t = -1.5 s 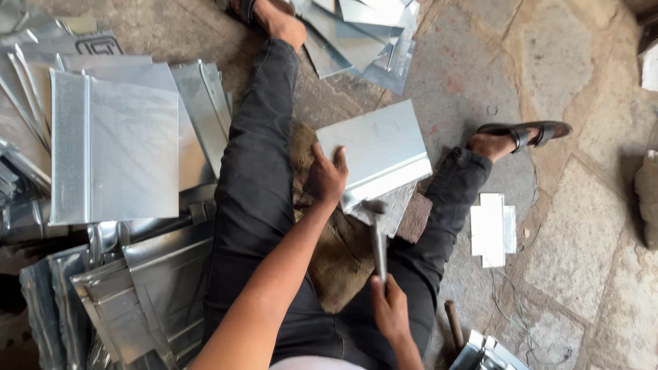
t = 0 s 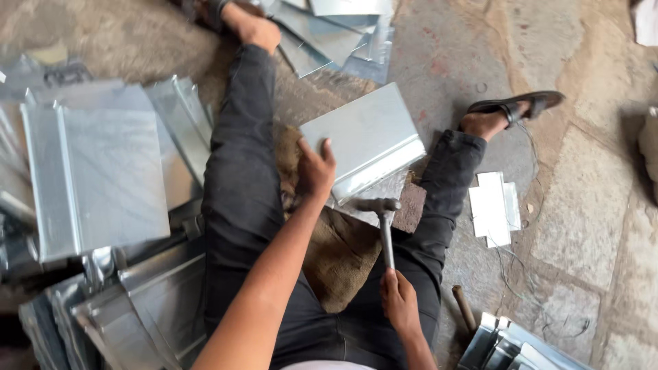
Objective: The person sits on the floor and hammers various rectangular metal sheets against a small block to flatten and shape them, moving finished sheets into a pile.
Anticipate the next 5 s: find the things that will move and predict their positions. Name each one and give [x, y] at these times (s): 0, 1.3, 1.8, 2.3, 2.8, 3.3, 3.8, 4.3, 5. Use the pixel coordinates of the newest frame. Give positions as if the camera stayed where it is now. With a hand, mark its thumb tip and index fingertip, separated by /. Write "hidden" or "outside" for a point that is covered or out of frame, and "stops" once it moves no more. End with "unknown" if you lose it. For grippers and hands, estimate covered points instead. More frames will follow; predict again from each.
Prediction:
ridged rectangular metal sheet: [364, 140] hidden [351, 152] [339, 151] [348, 157] [353, 164] [353, 164] [353, 164] [336, 146]
ball-peen hammer: [387, 243] [373, 243] [409, 237] [406, 219] [412, 226] [402, 227] [406, 234] [404, 228] [388, 204]
right hand: [389, 270]/[382, 287] [364, 259]/[359, 259] [398, 249]/[391, 251] [395, 228]/[394, 237] [396, 233]/[396, 245] [393, 233]/[391, 235] [396, 236]/[391, 236] [388, 245]/[388, 241] [386, 199]/[377, 206]

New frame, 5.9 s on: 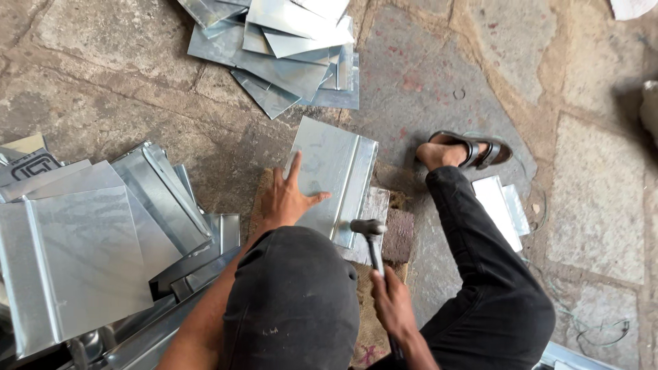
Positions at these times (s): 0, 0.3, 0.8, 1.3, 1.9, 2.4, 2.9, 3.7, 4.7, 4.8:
ridged rectangular metal sheet: [329, 177] [330, 175] [322, 178] [328, 183] [327, 190] [329, 187] [329, 191] stops
ball-peen hammer: [377, 265] [514, 330] [433, 267] [408, 251] [401, 256] [416, 251] [518, 276] [393, 236] [533, 203] [516, 231]
left hand: [327, 198]/[293, 154] [328, 195]/[300, 154] [325, 196]/[299, 156] [328, 203]/[304, 163] [327, 211]/[306, 169] [323, 218]/[303, 176] [322, 220]/[305, 180] [311, 220]/[307, 187] [310, 230]/[304, 200] [310, 230]/[303, 201]
right hand: [376, 273]/[372, 283] [464, 321]/[459, 309] [438, 284]/[424, 277] [407, 270]/[409, 254] [401, 268]/[400, 256] [400, 266]/[400, 251] [483, 294]/[489, 263] [406, 246]/[406, 232] [503, 230]/[486, 218] [486, 240]/[467, 220]

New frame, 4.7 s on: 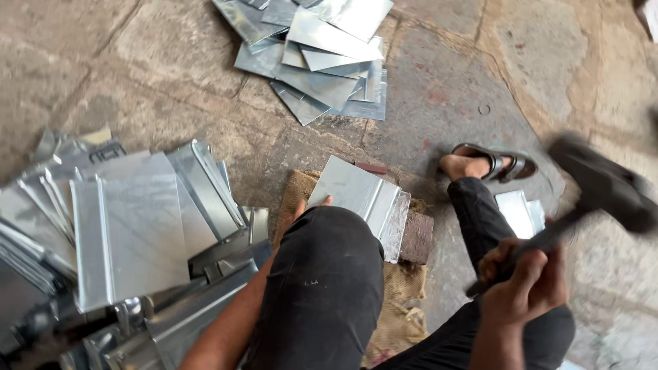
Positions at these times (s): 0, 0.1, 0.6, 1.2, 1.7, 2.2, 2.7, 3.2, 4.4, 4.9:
ridged rectangular metal sheet: [350, 201] [347, 203] [349, 211] [352, 197] [349, 199] [347, 212] [347, 212] [347, 212] [361, 187] [359, 179]
ball-peen hammer: [550, 234] [531, 259] [521, 240] [428, 230] [403, 285] [396, 290] [409, 279] [426, 294] [411, 242] [389, 259]
left hand: [329, 237]/[327, 207] [329, 237]/[326, 208] [327, 236]/[322, 211] [326, 232]/[320, 209] [320, 225]/[313, 205] [361, 289]/[354, 250] outside [419, 356]/[416, 283] [339, 186]/[319, 181] [350, 185]/[316, 172]
right hand: [518, 256]/[503, 243] [501, 264]/[485, 243] [508, 264]/[495, 256] [425, 245]/[428, 235] [403, 286]/[396, 290] [383, 293]/[393, 286] [395, 278]/[402, 276] [407, 267]/[420, 253] [408, 242]/[398, 238] [381, 271]/[385, 273]

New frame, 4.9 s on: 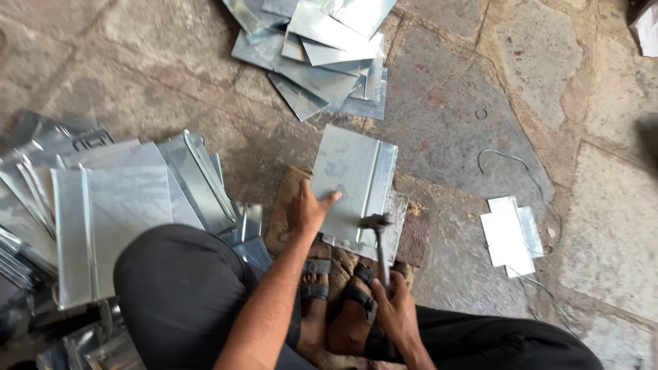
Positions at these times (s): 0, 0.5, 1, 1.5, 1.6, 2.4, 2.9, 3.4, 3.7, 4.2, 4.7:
ridged rectangular metal sheet: [352, 185] [359, 181] [360, 181] [353, 176] [354, 181] [354, 199] [353, 215] [342, 213] [344, 212] [347, 210] [351, 207]
ball-peen hammer: [383, 269] [387, 279] [511, 320] [418, 264] [426, 275] [422, 292] [437, 290] [435, 280] [415, 280] [417, 273] [481, 281]
left hand: [342, 193]/[306, 180] [345, 192]/[311, 180] [347, 190]/[314, 180] [341, 187]/[307, 178] [340, 189]/[307, 179] [385, 225]/[376, 194] [404, 202]/[398, 193] [383, 197]/[370, 166] [346, 207]/[324, 189] [319, 205]/[293, 200] [324, 200]/[296, 197]
right hand: [375, 283]/[380, 284] [389, 283]/[382, 306] [492, 318]/[474, 322] [413, 290]/[408, 295] [416, 291]/[411, 295] [415, 300]/[413, 304] [441, 296]/[425, 299] [426, 299]/[419, 298] [408, 297]/[407, 294] [419, 288]/[409, 298] [470, 298]/[448, 302]

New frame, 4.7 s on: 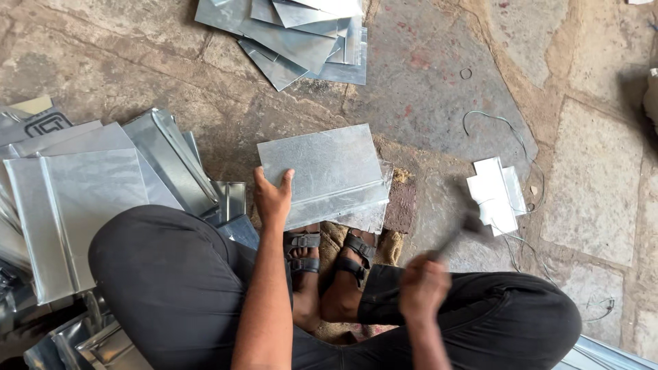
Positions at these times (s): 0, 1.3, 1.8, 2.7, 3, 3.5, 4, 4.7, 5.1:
ridged rectangular metal sheet: [322, 177] [326, 171] [328, 169] [337, 158] [338, 157] [337, 154] [337, 149] [333, 149] [314, 163]
ball-peen hammer: [447, 245] [385, 235] [410, 241] [437, 227] [377, 238] [443, 248] [392, 251] [376, 241] [382, 255]
left hand: [293, 171]/[264, 169] [295, 167]/[271, 165] [295, 166]/[271, 165] [298, 162]/[283, 163] [296, 162]/[286, 162] [295, 161]/[286, 159] [295, 162]/[285, 158] [290, 163]/[282, 159] [281, 184]/[270, 183]
right hand: [437, 261]/[417, 266] [395, 252]/[387, 261] [402, 255]/[394, 258] [437, 257]/[417, 270] [379, 254]/[372, 264] [418, 261]/[402, 264] [384, 264]/[374, 279] stops

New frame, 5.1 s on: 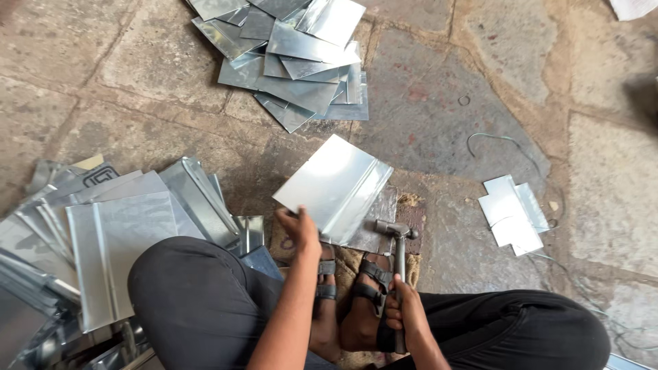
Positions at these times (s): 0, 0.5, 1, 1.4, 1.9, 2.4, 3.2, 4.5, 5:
ridged rectangular metal sheet: [333, 189] [363, 193] [366, 192] [362, 190] [364, 188] [358, 184] [360, 189] [364, 199] [364, 206]
ball-peen hammer: [399, 271] [408, 276] [410, 275] [426, 261] [411, 261] [406, 255] [422, 262] [438, 203] [417, 228]
left hand: [304, 209]/[294, 209] [355, 231]/[350, 229] [351, 231]/[346, 228] [347, 234]/[341, 234] [347, 204]/[323, 192] [346, 188]/[319, 171] [344, 186]/[319, 172] [345, 203]/[328, 185] [348, 202]/[327, 185]
right hand: [398, 277]/[392, 290] [409, 278]/[399, 287] [411, 280]/[398, 286] [415, 274]/[410, 280] [402, 273]/[401, 279] [397, 272]/[410, 262] [416, 272]/[412, 273] [428, 233]/[438, 221] [417, 247]/[428, 235]

